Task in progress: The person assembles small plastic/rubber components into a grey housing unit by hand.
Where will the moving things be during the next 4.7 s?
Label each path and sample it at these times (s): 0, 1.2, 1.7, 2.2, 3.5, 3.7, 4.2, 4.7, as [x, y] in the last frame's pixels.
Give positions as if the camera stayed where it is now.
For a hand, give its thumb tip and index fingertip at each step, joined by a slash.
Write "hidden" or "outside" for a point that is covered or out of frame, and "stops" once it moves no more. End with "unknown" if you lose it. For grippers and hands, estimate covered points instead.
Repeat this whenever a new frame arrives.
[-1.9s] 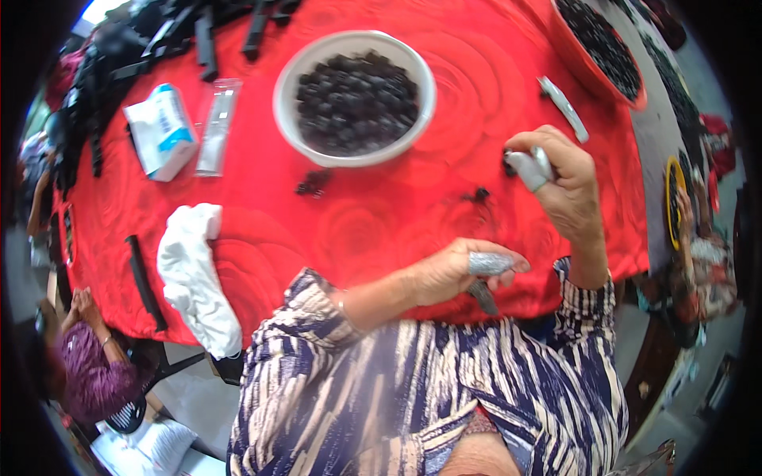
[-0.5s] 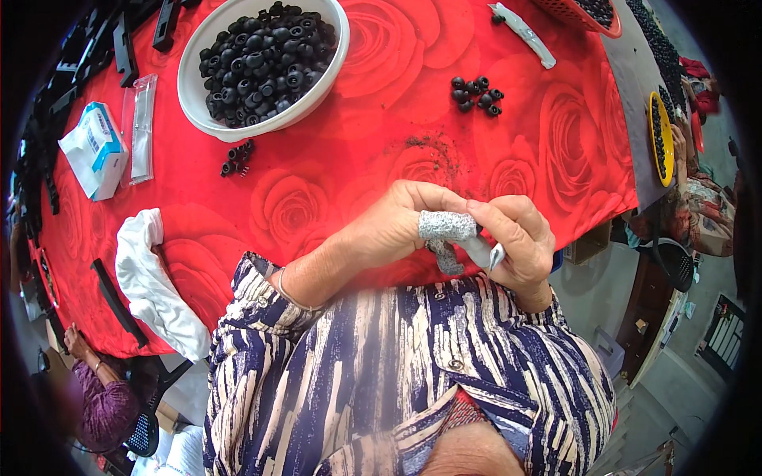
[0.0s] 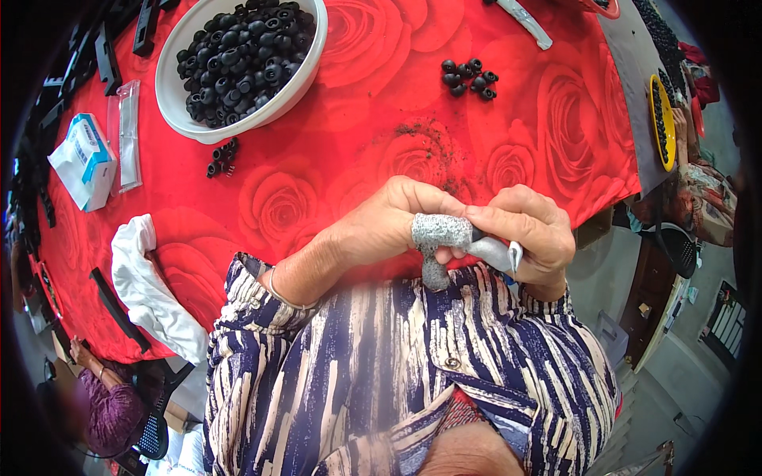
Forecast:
small trimming knife with tape-wrapped handle: [514, 256] [508, 211] [494, 211] [492, 208] [481, 202] [479, 205] [482, 198] [482, 195]
small round black plastic cap: [475, 232] [472, 217] [472, 216] [471, 210] [464, 204] [462, 204] [464, 201] [462, 198]
left hand: [461, 232]/[475, 232] [463, 226]/[474, 211] [462, 230]/[474, 206] [465, 223]/[471, 202] [452, 216]/[463, 194] [452, 215]/[464, 195] [455, 213]/[465, 191] [450, 208]/[461, 187]
right hand: [465, 250]/[471, 212] [500, 224]/[499, 183] [491, 225]/[492, 187] [488, 221]/[490, 187] [485, 216]/[481, 185] [482, 220]/[476, 190] [482, 215]/[480, 186] [483, 212]/[483, 182]

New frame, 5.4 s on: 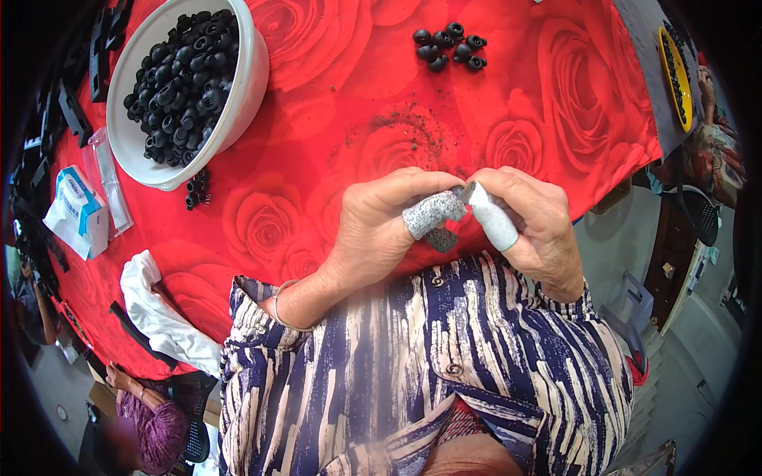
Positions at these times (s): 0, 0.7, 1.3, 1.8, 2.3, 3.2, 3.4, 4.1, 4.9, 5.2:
small trimming knife with tape-wrapped handle: [477, 196] [480, 188] [497, 217] [501, 276] [496, 260] [521, 237] [530, 250] [522, 263] [472, 166] outside
small round black plastic cap: [458, 194] [460, 192] [459, 196] [469, 221] [470, 221] [458, 221] [456, 254] [457, 257] [385, 143] hidden
left hand: [450, 211]/[456, 184] [448, 209]/[457, 179] [439, 198]/[458, 179] [449, 219]/[473, 200] [455, 223]/[476, 210] [431, 223]/[464, 211] [442, 263]/[473, 246] [439, 254]/[473, 248] [396, 176]/[465, 183] [398, 166]/[477, 186]
right hand: [483, 212]/[476, 181] [487, 208]/[480, 174] [464, 225]/[471, 182] [466, 239]/[482, 227] [469, 237]/[474, 218] [455, 230]/[462, 197] [455, 249]/[468, 210] [448, 270]/[466, 217] [386, 164]/[372, 118] outside

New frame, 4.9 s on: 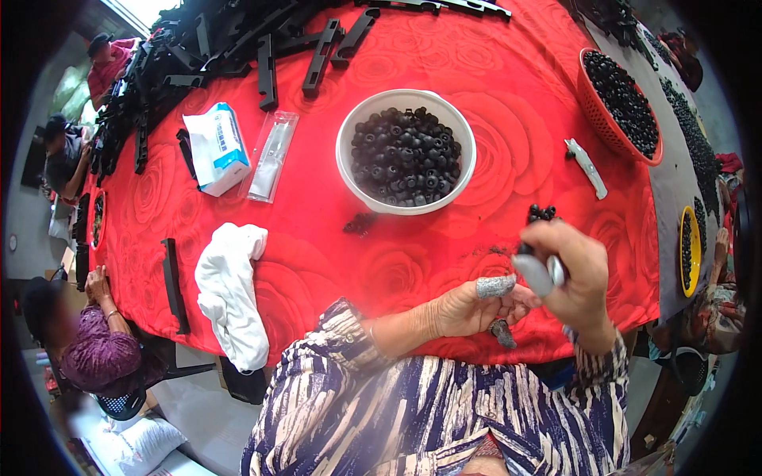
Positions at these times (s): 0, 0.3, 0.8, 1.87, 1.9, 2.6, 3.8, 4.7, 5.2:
small trimming knife with tape-wrapped handle: [555, 270] [559, 159] [532, 218] [554, 307] [554, 313] [547, 374] [544, 319] [541, 313] [537, 313]
small round black plastic cap: hidden hidden [533, 207] [528, 291] [528, 295] [524, 343] [528, 320] [525, 317] [522, 316]
left hand: [500, 277]/[530, 297] [504, 272]/[535, 302] [499, 275]/[530, 291] [519, 287]/[527, 289] [517, 289]/[526, 291] [515, 339]/[525, 337] [520, 327]/[534, 312] [520, 319]/[527, 310] [516, 317]/[525, 309]
right hand: [516, 261]/[527, 236] [521, 159]/[526, 136] [536, 221]/[539, 211] [522, 300]/[532, 281] [520, 303]/[532, 284] [523, 357]/[535, 330] [540, 326]/[543, 306] [535, 321]/[541, 302] [531, 320]/[535, 303]

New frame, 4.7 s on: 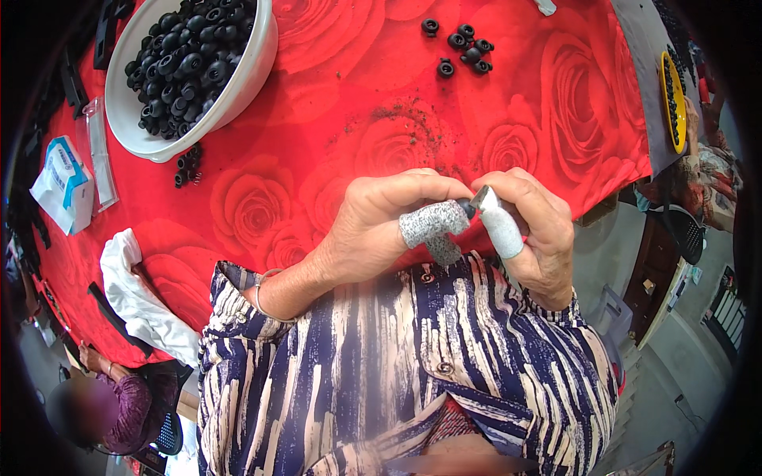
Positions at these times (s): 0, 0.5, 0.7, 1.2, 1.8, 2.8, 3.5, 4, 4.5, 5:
small trimming knife with tape-wrapped handle: [488, 201] [483, 198] [482, 198] [477, 193] [468, 189] [468, 184] [477, 214] [489, 267] [493, 221] [487, 215]
small round black plastic cap: [466, 208] [462, 205] [462, 205] [458, 196] [451, 184] [452, 187] [457, 197] [469, 212] [467, 198] [439, 169]
left hand: [454, 221]/[466, 199] [450, 214]/[463, 196] [449, 214]/[463, 196] [445, 208]/[460, 187] [438, 200]/[450, 177] [436, 199]/[450, 178] [439, 200]/[457, 183] [451, 210]/[471, 200] [452, 197]/[470, 196] [426, 163]/[447, 176]
right hand: [483, 212]/[484, 185] [477, 209]/[477, 185] [478, 210]/[475, 184] [476, 205]/[473, 177] [470, 202]/[467, 172] [472, 200]/[470, 173] [452, 219]/[465, 182] [467, 233]/[480, 221] [469, 212]/[466, 185] [450, 182]/[448, 170]

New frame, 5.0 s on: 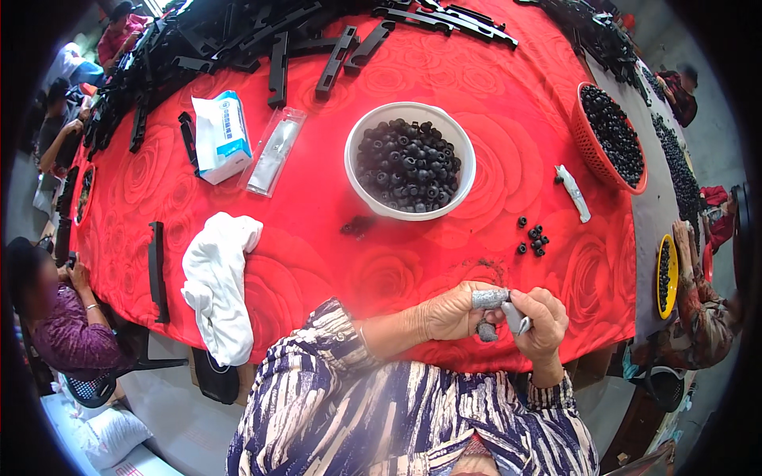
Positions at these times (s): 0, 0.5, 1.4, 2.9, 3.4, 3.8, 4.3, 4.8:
small trimming knife with tape-wrapped handle: [525, 325] [542, 314] [544, 192] [534, 321] [525, 337] [530, 354] [536, 326] [524, 323]
small round black plastic cap: [522, 249] [522, 249] [522, 249] [511, 310] [509, 319] [509, 328] [513, 322] [512, 323]
left hand: [501, 291]/[507, 303] [500, 296]/[514, 298] [497, 279]/[521, 297] [499, 305]/[508, 313] [499, 313]/[508, 318] [500, 325]/[510, 325] stops
right hand: [508, 306]/[515, 294] [509, 310]/[520, 291] [508, 192]/[508, 174] [501, 322]/[513, 304] [501, 329]/[512, 308] [503, 337]/[515, 315] [525, 335]/[529, 314] [522, 332]/[526, 312]

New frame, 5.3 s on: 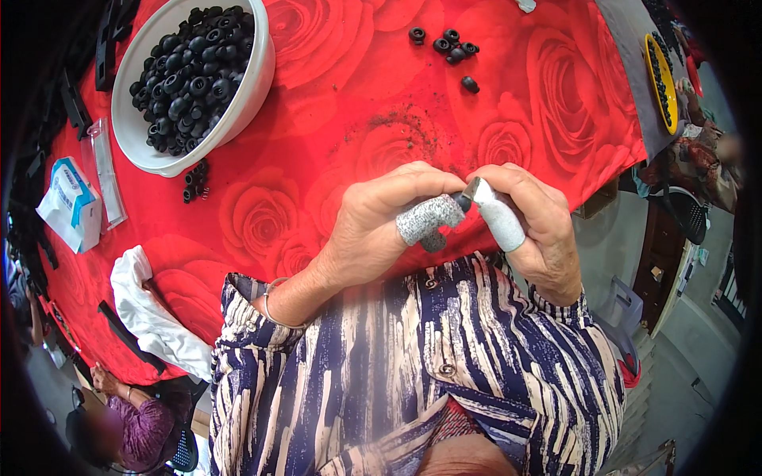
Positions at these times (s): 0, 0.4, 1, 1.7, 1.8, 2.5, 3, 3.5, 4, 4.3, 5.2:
small trimming knife with tape-wrapped handle: [481, 192] [479, 190] [475, 191] [475, 188] [475, 187] [472, 189] [469, 185] [479, 172] [520, 215] [489, 236] [513, 234]
small round black plastic cap: [461, 202] [460, 199] [455, 197] [455, 196] [455, 196] [455, 197] [453, 194] [452, 191] [453, 196] [460, 210] [470, 217]
right hand: [485, 208]/[479, 180] [483, 206]/[476, 177] [482, 209]/[474, 177] [480, 208]/[473, 170] [481, 209]/[471, 171] [479, 207]/[470, 173] [478, 201]/[468, 169] [479, 192]/[473, 163] [476, 219]/[493, 179] [461, 228]/[468, 191] [494, 241]/[498, 202]

